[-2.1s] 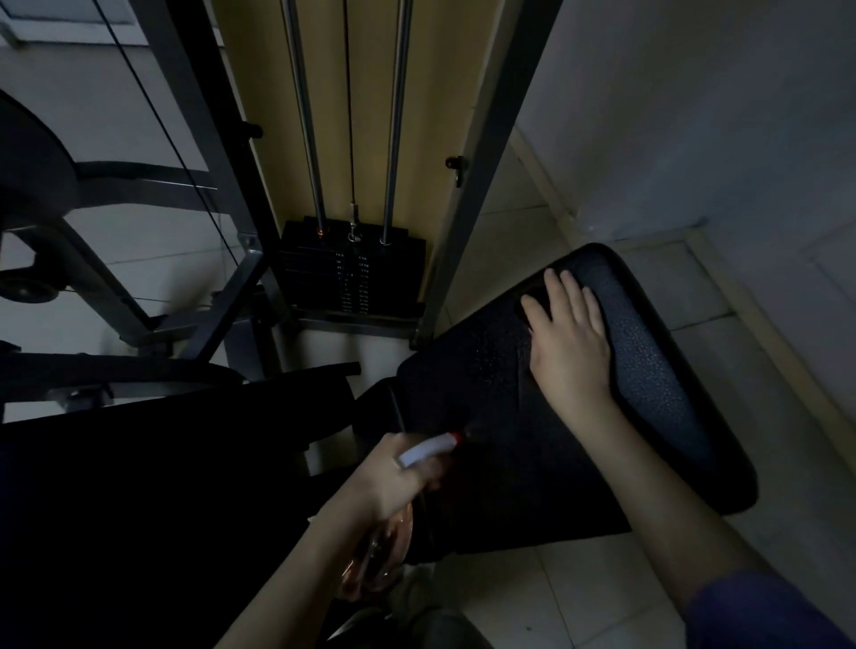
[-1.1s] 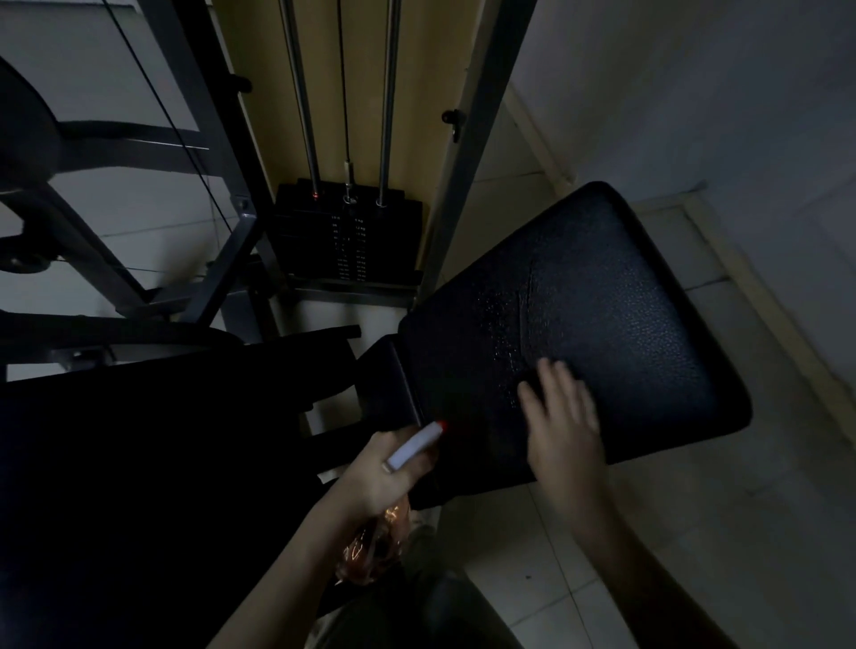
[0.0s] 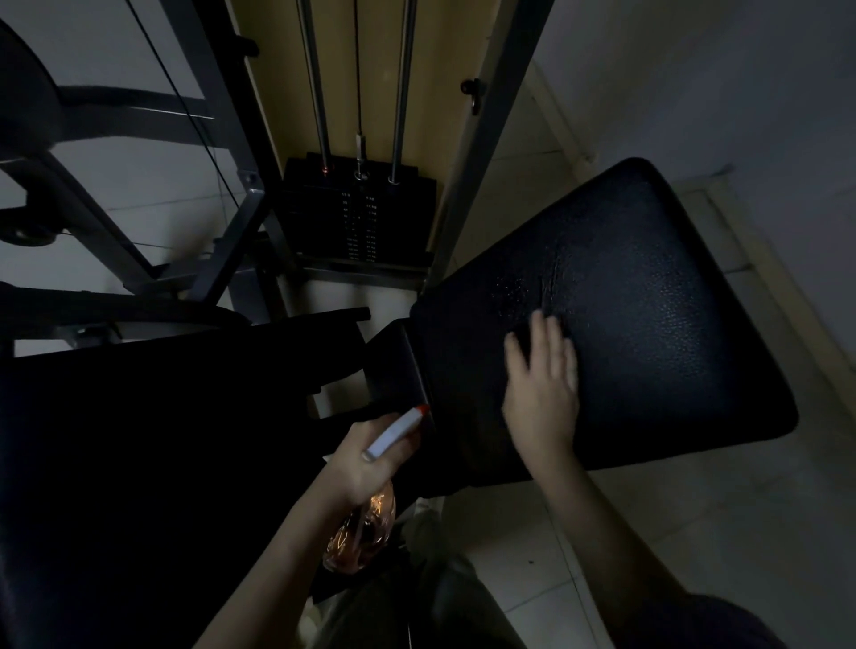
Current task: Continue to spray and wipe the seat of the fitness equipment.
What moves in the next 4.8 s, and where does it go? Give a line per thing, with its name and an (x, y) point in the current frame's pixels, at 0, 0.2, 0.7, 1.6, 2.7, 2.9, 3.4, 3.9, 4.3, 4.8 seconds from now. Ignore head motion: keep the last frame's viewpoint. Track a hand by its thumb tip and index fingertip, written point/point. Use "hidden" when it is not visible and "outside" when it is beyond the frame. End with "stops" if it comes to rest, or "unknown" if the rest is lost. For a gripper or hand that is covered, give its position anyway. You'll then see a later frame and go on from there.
pink spray bottle with white and red trigger: (372, 498) (375, 489) (374, 460) (374, 411) (360, 460) (359, 480) (350, 483) (354, 502) (362, 512) (342, 523)
dark cleaning cloth: (532, 348) (500, 403) (490, 350) (501, 250) (460, 288) (452, 295) (435, 352) (447, 378) (458, 396) (446, 369)
left hand: (419, 434)/(419, 438) (420, 426)/(419, 425) (415, 399)/(415, 401) (403, 352)/(399, 358) (393, 397)/(404, 394) (397, 423)/(407, 422) (384, 423)/(391, 413) (395, 445)/(408, 434) (405, 461)/(419, 449) (380, 469)/(381, 467)
right hand: (526, 386)/(518, 339) (510, 452)/(488, 406) (492, 390)/(475, 356) (492, 287)/(485, 260) (459, 311)/(448, 293) (453, 317)/(441, 301) (449, 381)/(431, 369) (458, 411)/(442, 403) (463, 421)/(448, 413) (451, 398)/(439, 383)

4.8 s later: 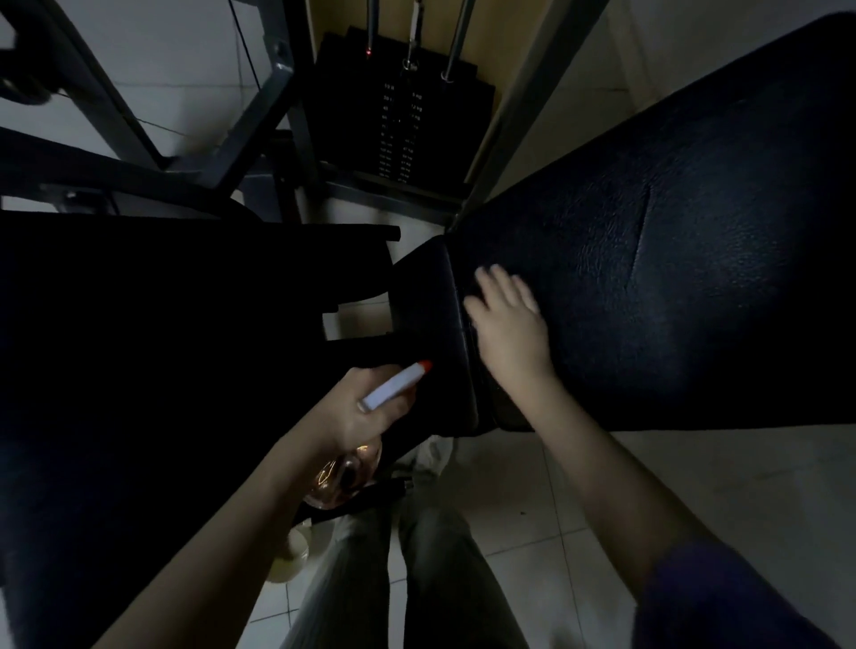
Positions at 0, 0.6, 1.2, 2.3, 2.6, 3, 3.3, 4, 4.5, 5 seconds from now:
pink spray bottle with white and red trigger: (358, 448) (367, 444) (384, 458) (518, 548) (664, 624) (780, 642) outside outside (730, 646) (694, 641)
dark cleaning cloth: (492, 297) (532, 355) (539, 414) (725, 394) outside outside outside outside outside (733, 432)
left hand: (407, 397)/(408, 395) (414, 391)/(412, 389) (430, 403)/(437, 404) (574, 483)/(553, 460) (701, 543)/(694, 515) (837, 568)/(798, 557) outside (755, 554)/(771, 594) (684, 555)/(703, 593) (653, 557)/(666, 585)
right hand: (493, 332)/(482, 312) (529, 376)/(512, 349) (540, 427)/(521, 410) (735, 415)/(694, 381) outside/(817, 392) outside outside outside outside (725, 441)/(693, 440)

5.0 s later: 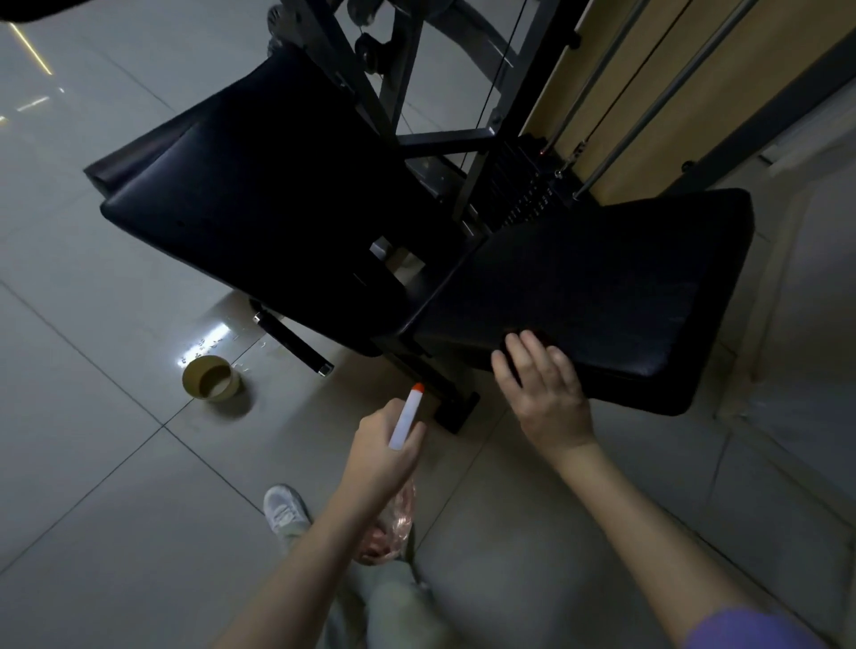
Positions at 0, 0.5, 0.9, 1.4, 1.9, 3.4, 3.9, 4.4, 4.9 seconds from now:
pink spray bottle with white and red trigger: (392, 490) (384, 487) (387, 477) (379, 452) (357, 450) (325, 436) (322, 435) (311, 446) (309, 460)
dark cleaning cloth: (527, 361) (535, 365) (470, 358) (461, 356) (436, 353) (383, 343) (365, 343) (379, 351) (372, 393)
left hand: (420, 421)/(410, 435) (410, 422)/(400, 436) (408, 416)/(402, 427) (397, 404)/(389, 418) (362, 398)/(358, 414) (337, 393)/(332, 404) (333, 394)/(330, 405) (323, 401)/(321, 411) (314, 410)/(316, 417)
right hand: (519, 364)/(501, 346) (527, 369)/(509, 349) (467, 362)/(455, 355) (456, 361)/(443, 354) (432, 357)/(422, 351) (383, 352)/(378, 344) (361, 356)/(354, 345) (383, 363)/(378, 355) (366, 393)/(371, 368)

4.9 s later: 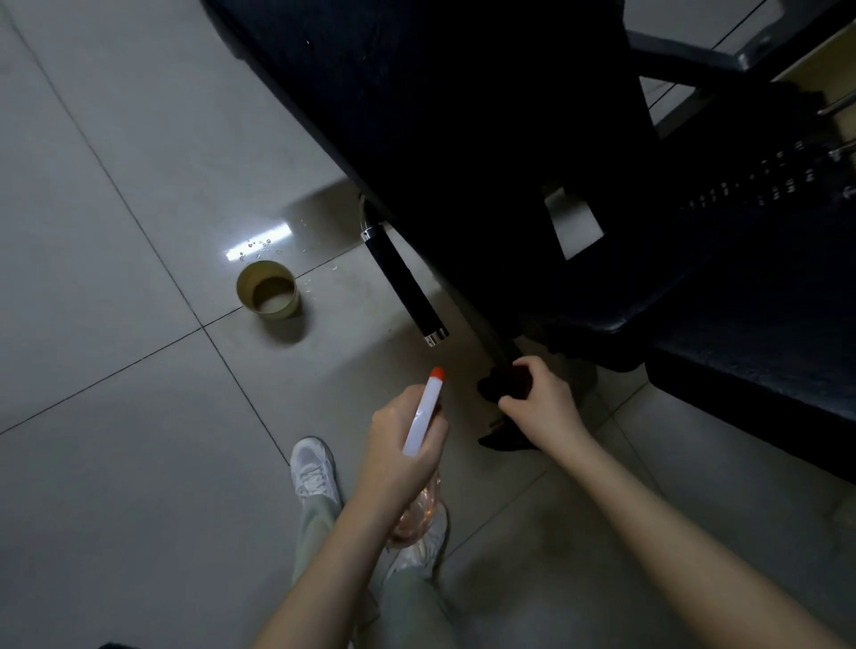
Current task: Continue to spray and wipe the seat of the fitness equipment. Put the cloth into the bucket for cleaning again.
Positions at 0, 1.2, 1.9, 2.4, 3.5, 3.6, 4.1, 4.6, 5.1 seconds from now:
pink spray bottle with white and red trigger: (415, 484) (193, 341) (202, 334) (177, 308) stops
dark cleaning cloth: (506, 395) (269, 316) (266, 303) (252, 281) (260, 273) (265, 278) (280, 288) (267, 277) (274, 289)
left hand: (438, 406)/(435, 416) (211, 327)/(182, 315) (217, 333)/(192, 326) (224, 315)/(207, 262) (255, 287)/(252, 286) (264, 293)/(259, 293) (269, 300)/(268, 261) (265, 284)/(266, 285) (272, 306)/(272, 298)
right hand: (501, 394)/(511, 358) (259, 302)/(266, 303) (249, 287)/(256, 295) (241, 291)/(246, 283) (261, 273)/(260, 267) (264, 280)/(260, 269) (267, 300)/(267, 298) (268, 273)/(269, 272) (265, 298)/(262, 281)

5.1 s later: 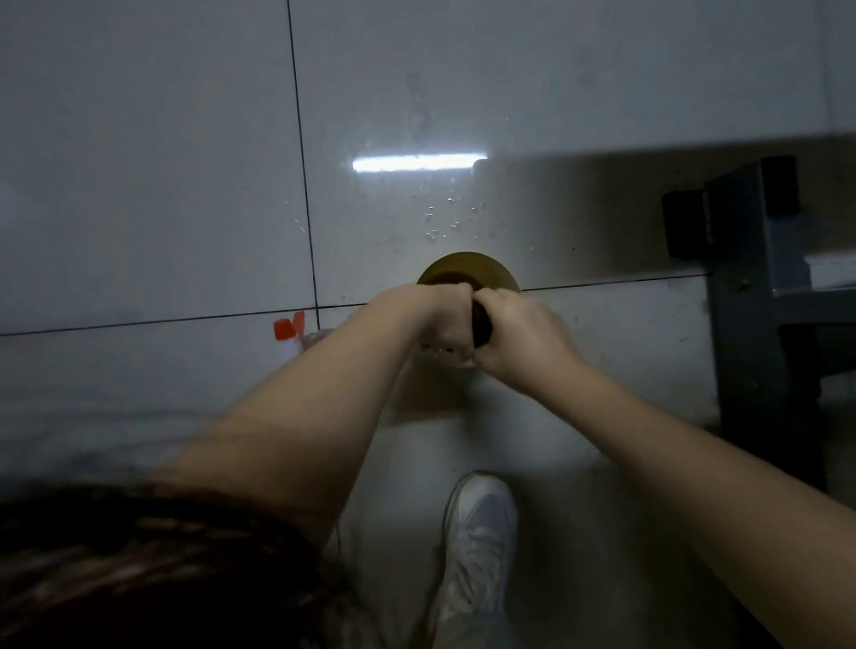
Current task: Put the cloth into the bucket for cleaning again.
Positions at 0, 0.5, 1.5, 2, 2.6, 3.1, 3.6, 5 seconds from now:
pink spray bottle with white and red trigger: (305, 343) (305, 343) (305, 343) (305, 343) (305, 343) (305, 343) (305, 343) (313, 389)
dark cleaning cloth: (480, 322) (501, 312) (497, 370) (490, 319) (493, 300) (491, 299) (501, 301) (497, 343)
left hand: (463, 354)/(463, 331) (490, 326)/(499, 234) (471, 323)/(487, 301) (470, 297)/(478, 293) (491, 348)/(494, 343) (494, 347)/(490, 339) (499, 335)/(476, 256) (343, 378)/(322, 332)
right hand: (462, 338)/(468, 297) (487, 330)/(492, 323) (466, 379)/(462, 378) (476, 314)/(475, 302) (511, 287)/(505, 286) (500, 277)/(501, 277) (491, 342)/(484, 275) (486, 340)/(520, 294)

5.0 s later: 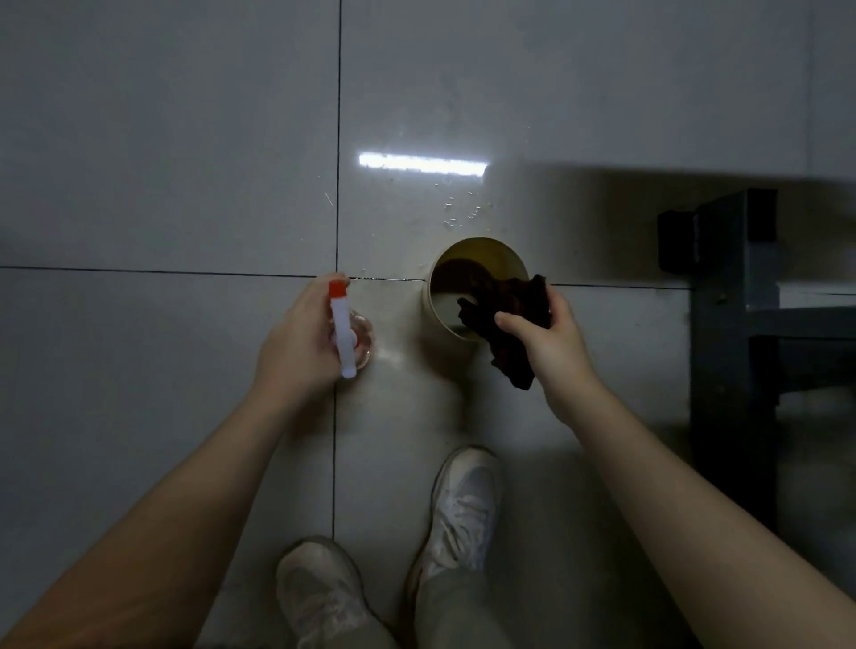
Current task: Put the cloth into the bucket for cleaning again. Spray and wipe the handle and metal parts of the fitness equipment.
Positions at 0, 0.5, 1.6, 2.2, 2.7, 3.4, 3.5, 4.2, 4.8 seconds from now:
pink spray bottle with white and red trigger: (348, 337) (346, 434) hidden hidden hidden hidden hidden hidden hidden
dark cleaning cloth: (508, 321) (575, 333) hidden hidden hidden hidden hidden hidden hidden
left hand: (369, 335)/(351, 294) (393, 400)/(395, 311) unknown
right hand: (500, 315)/(532, 281) (579, 312)/(586, 280) unknown

